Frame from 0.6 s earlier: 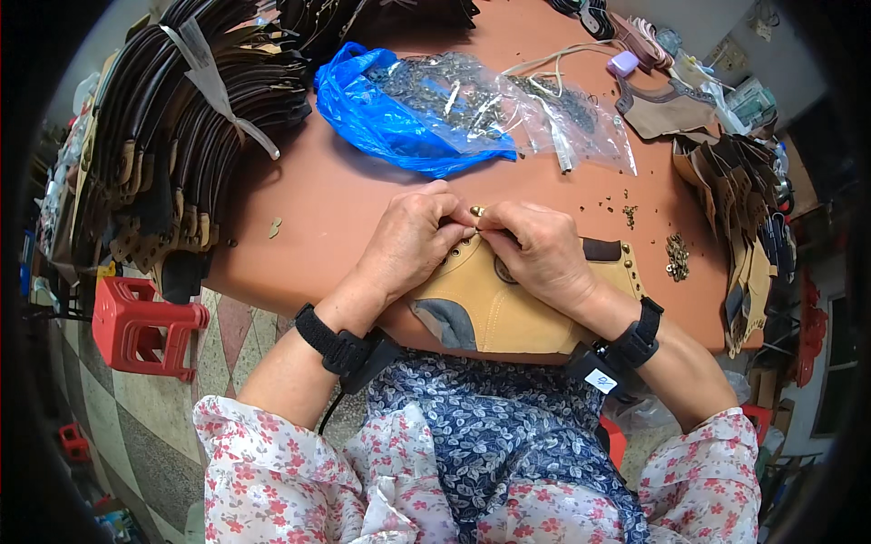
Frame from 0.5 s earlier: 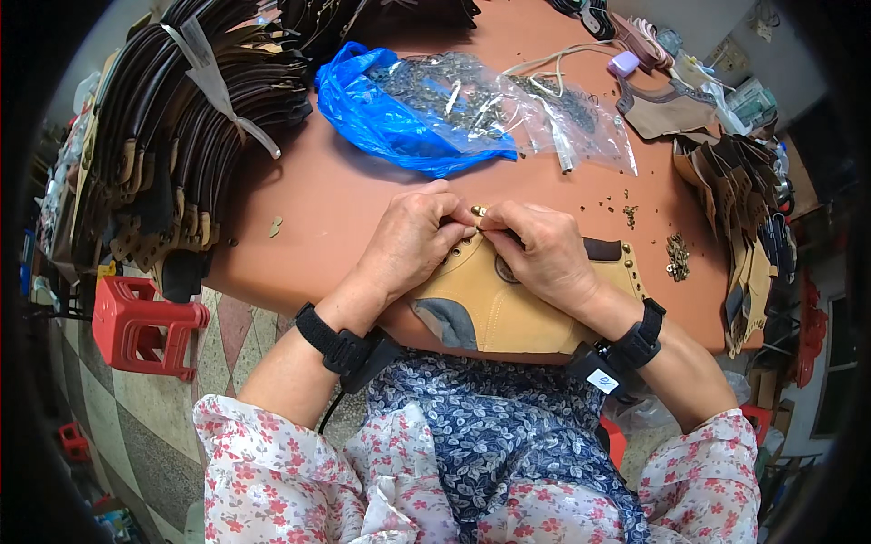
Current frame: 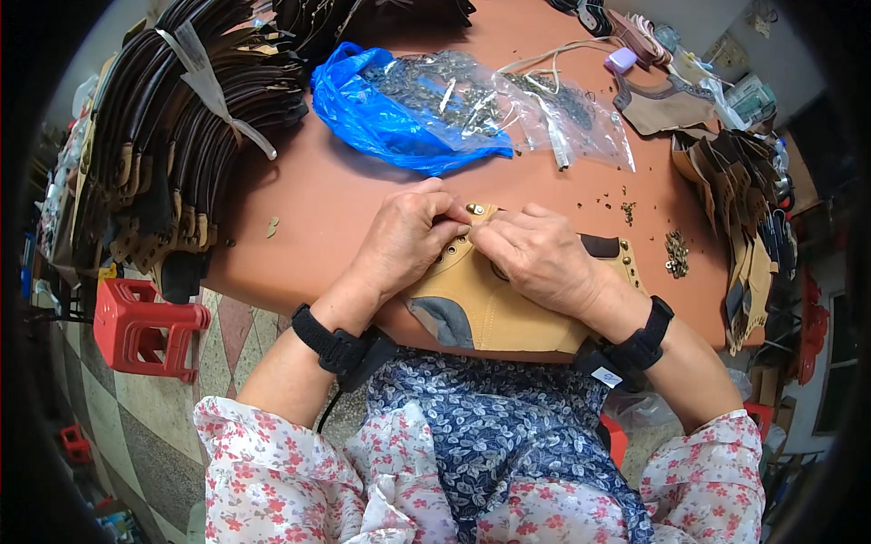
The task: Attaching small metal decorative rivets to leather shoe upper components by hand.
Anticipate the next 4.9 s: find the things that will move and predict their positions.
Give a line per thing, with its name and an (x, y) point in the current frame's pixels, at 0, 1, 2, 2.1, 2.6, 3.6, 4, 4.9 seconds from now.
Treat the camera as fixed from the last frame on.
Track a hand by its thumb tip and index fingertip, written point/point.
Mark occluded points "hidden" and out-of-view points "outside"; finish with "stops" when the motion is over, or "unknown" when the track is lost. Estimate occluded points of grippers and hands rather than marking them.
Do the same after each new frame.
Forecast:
tan leather shoe upper: (525, 294) (528, 293) (546, 292) (546, 293) (543, 289) (530, 292) (539, 287) (546, 286)
left hand: (458, 227)/(461, 218) (460, 226)/(462, 217) (475, 270)/(474, 223) (472, 265)/(471, 225) (463, 250)/(468, 215) (457, 243)/(461, 210) (458, 249)/(458, 210) (563, 339)/(572, 283)
right hand: (490, 248)/(481, 237) (483, 249)/(482, 227) (537, 259)/(544, 220) (535, 260)/(542, 221) (532, 257)/(536, 221) (589, 267)/(604, 234) (598, 280)/(620, 242) (605, 231)/(607, 223)

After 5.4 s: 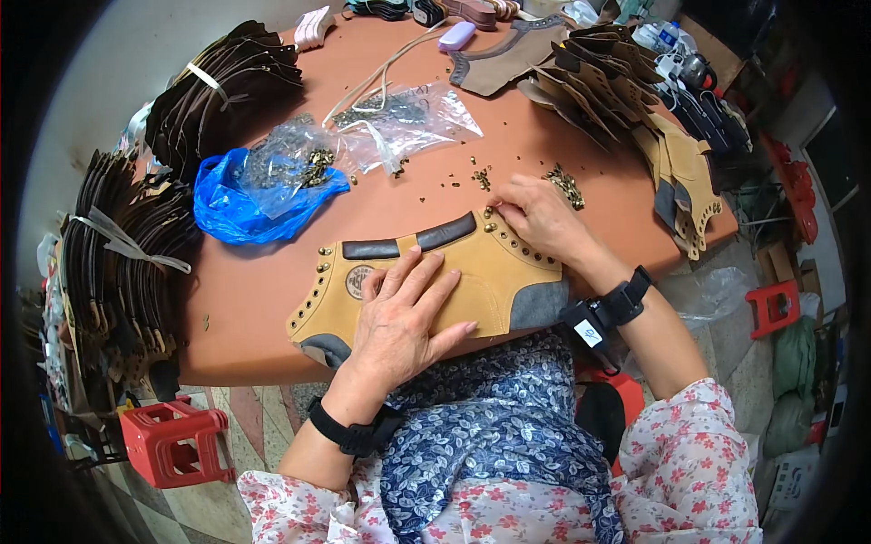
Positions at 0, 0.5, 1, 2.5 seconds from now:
right hand: (499, 206)/(496, 201) (497, 222)/(505, 214) (488, 230)/(505, 220) (501, 248)/(493, 227)

